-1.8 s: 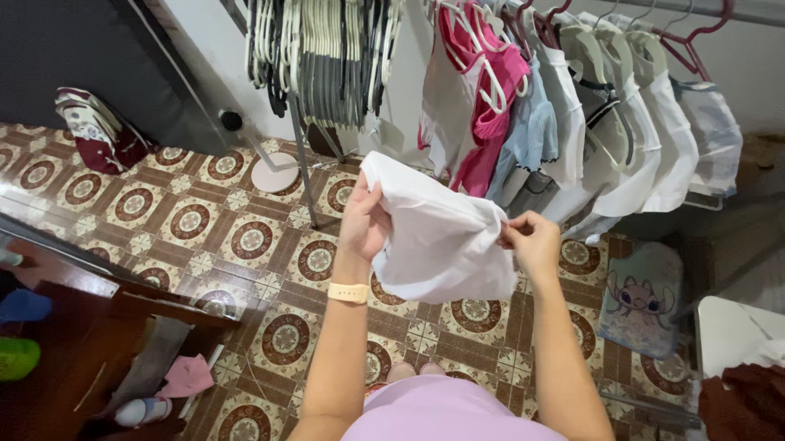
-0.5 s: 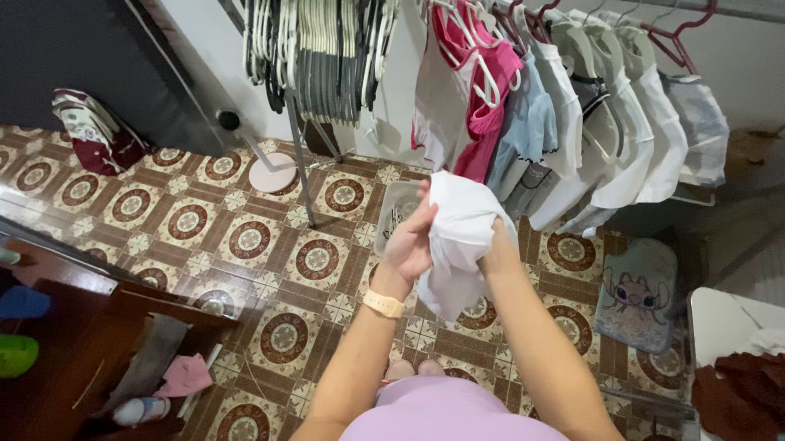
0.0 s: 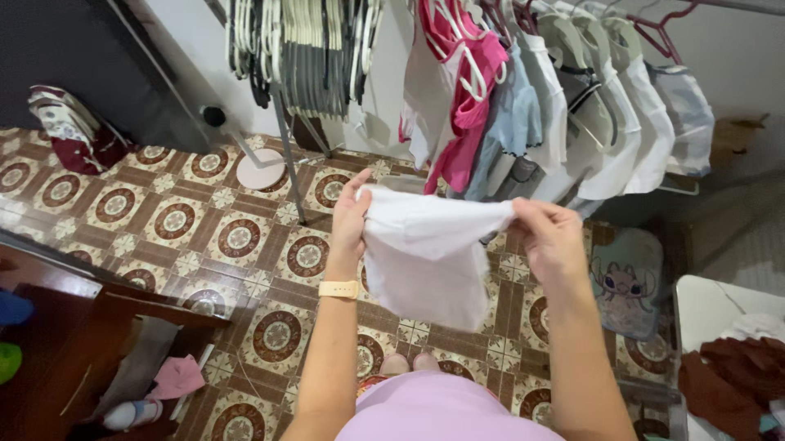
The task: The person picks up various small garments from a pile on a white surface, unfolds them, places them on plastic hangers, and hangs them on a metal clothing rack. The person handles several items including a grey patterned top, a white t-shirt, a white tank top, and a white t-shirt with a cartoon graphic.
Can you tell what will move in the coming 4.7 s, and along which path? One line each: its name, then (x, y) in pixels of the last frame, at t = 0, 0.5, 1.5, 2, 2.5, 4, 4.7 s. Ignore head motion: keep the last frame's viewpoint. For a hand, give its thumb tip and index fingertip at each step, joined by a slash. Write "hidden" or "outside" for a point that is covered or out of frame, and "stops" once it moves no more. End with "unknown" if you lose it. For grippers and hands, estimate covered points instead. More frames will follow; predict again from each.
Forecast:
white t-shirt: (427, 251) (428, 270) (428, 256) (421, 259) (394, 283) (362, 283) (296, 193)
left hand: (373, 189)/(373, 169) (395, 197)/(395, 168) (392, 199)/(385, 162) (378, 197)/(382, 169) (432, 207)/(441, 204) (326, 196)/(328, 193) (245, 139)/(255, 129)
right hand: (516, 202)/(505, 201) (506, 229)/(500, 224) (518, 199)/(477, 203) (512, 253)/(504, 236) (447, 186)/(433, 182) (451, 330)/(433, 322) (318, 33)/(321, 34)

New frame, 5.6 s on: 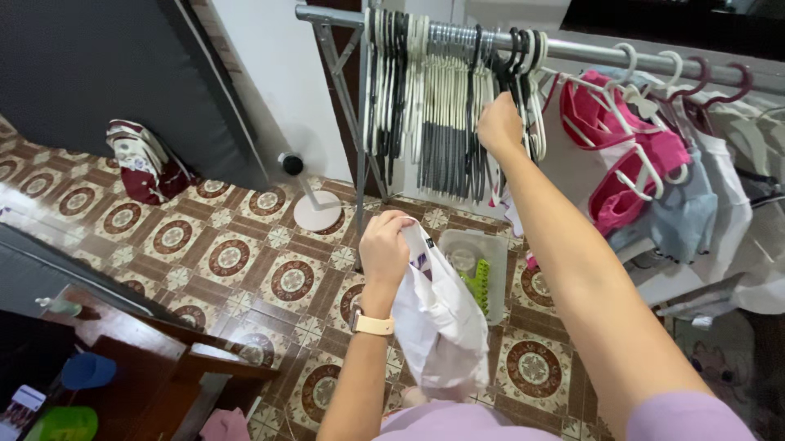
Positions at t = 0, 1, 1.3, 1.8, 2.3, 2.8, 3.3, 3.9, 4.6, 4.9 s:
white t-shirt: (439, 318) (561, 343) (602, 371) (603, 389) (627, 369) (647, 380) (642, 367) (642, 363) (698, 385) (697, 358)
cream hanger with metal hook: (493, 116) (732, 339) (738, 373) (668, 351) (692, 339) (674, 317) (683, 309) (683, 304) (740, 320) (729, 312)
left hand: (399, 230)/(411, 222) (513, 270)/(530, 247) (573, 308)/(602, 285) (668, 366)/(701, 344) (650, 325)/(633, 317) (674, 320)/(656, 314) (668, 297)/(656, 288) (616, 261)/(605, 261) (683, 304)/(671, 295) (683, 292)/(669, 285)
right hand: (488, 104)/(498, 103) (783, 375)/(760, 361) outside (705, 383)/(689, 378) (725, 361)/(703, 359) (701, 344)/(722, 339) (694, 338)/(690, 343) (765, 409)/(773, 400) (731, 377)/(744, 373) outside

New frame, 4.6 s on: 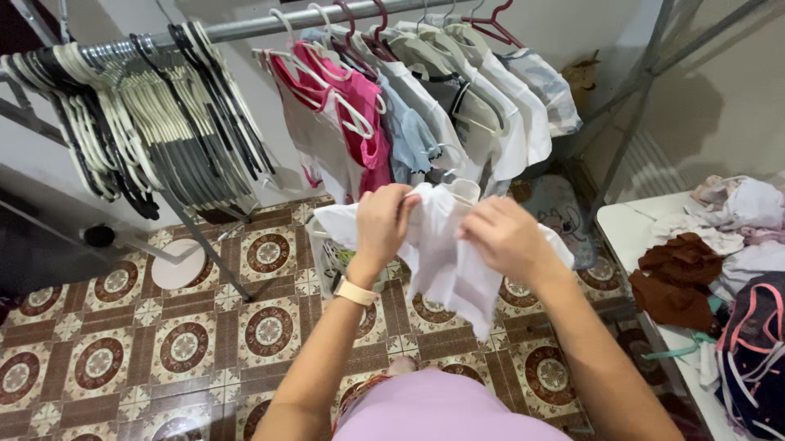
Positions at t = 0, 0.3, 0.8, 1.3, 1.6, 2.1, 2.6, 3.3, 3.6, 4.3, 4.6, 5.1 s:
white t-shirt: (448, 251) (446, 231) (456, 245) (450, 249) (472, 247) (520, 223) (669, 238) (732, 179) (674, 152) (559, 100) (556, 109) (563, 115)
cream hanger with metal hook: (451, 190) (449, 187) (473, 181) (455, 167) (477, 160) (538, 148) (700, 137) (752, 60) (667, 40) (520, 32) (512, 40) hidden
left hand: (416, 197)/(409, 194) (411, 188)/(404, 187) (363, 190)/(353, 182) (392, 183)/(376, 186) (405, 171)/(390, 168) (458, 157)/(441, 151) (558, 165)/(552, 138) (549, 182)/(538, 176) (522, 178)/(512, 176) (461, 166)/(456, 163) (466, 160)/(461, 154) (581, 156)/(581, 151)
right hand: (464, 233)/(466, 227) (503, 216)/(510, 200) (551, 199)/(552, 198) (556, 199)/(555, 194) (590, 205)/(591, 205) (655, 229)/(663, 227) outside outside (767, 98)/(769, 104) (586, 73)/(591, 77) (575, 90)/(580, 83) (679, 165)/(679, 158)

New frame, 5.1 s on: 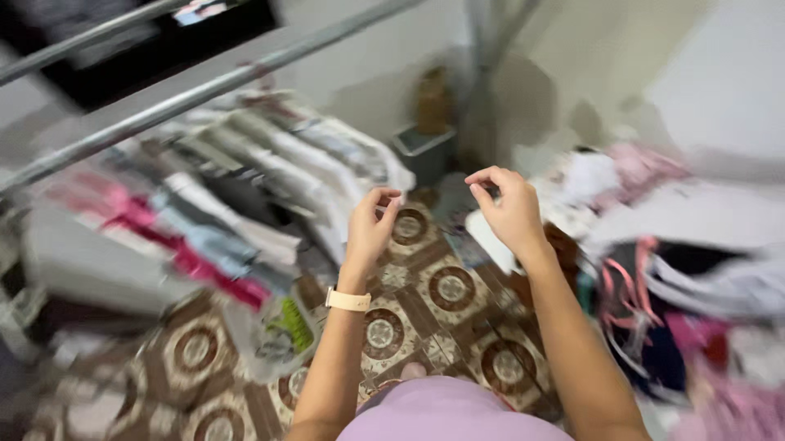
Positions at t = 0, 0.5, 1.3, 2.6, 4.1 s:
white tank top: (718, 284) (718, 284) (763, 284) (434, 305) (228, 420)
left hand: (397, 201)/(397, 194) (575, 255)/(575, 248) (655, 221)/(675, 213) (278, 318)/(297, 321) (166, 431)/(168, 410)
right hand: (474, 188)/(473, 181) (732, 283)/(747, 267) outside (553, 208)/(538, 225) (280, 425)/(288, 410)

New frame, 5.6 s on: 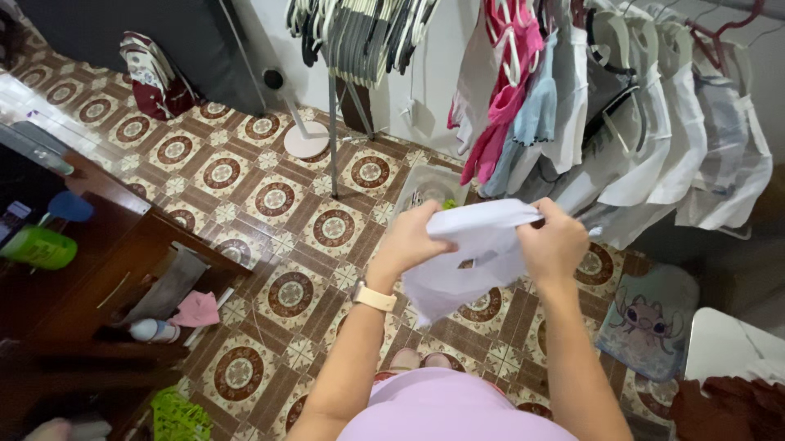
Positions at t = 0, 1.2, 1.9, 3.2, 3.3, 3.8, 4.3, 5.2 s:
white tank top: (472, 255) (440, 241) (425, 239) (437, 214) (445, 214) (442, 251) (502, 283) (463, 273)
left hand: (448, 248)/(436, 224) (404, 225)/(410, 229) (422, 234)/(433, 208) (351, 222)/(354, 214) (339, 227)/(344, 221) (363, 210)/(362, 209) (500, 260)/(492, 241) (409, 214)/(400, 225)
right hand: (523, 217)/(526, 215) (467, 223)/(475, 191) (451, 208)/(427, 222) (543, 165)/(548, 127) (552, 156)/(562, 119) (494, 177)/(484, 160) (496, 194)/(511, 175) (581, 201)/(578, 193)

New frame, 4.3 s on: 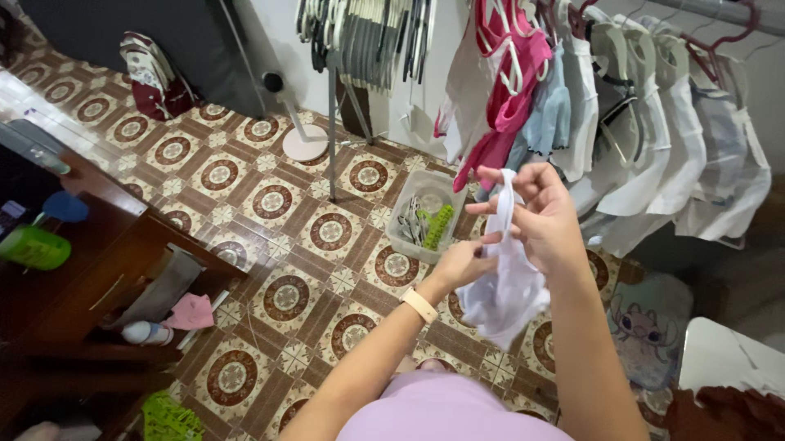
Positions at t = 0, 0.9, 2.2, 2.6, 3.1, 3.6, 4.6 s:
white tank top: (505, 284) (466, 274) (447, 230) (400, 201) (441, 210) (453, 171) (459, 167)
left hand: (502, 261)/(495, 243) (413, 215)/(403, 225) (379, 134)/(393, 133) (357, 106)/(362, 82) (404, 125)/(420, 125) (400, 123)/(412, 118) (412, 123)/(418, 123)
right hand: (502, 195)/(516, 176) (585, 204)/(582, 195) (533, 127)/(533, 112) (496, 107)/(485, 97) (458, 107)/(457, 102) (469, 8)/(482, 18) (495, 7)/(504, 11)

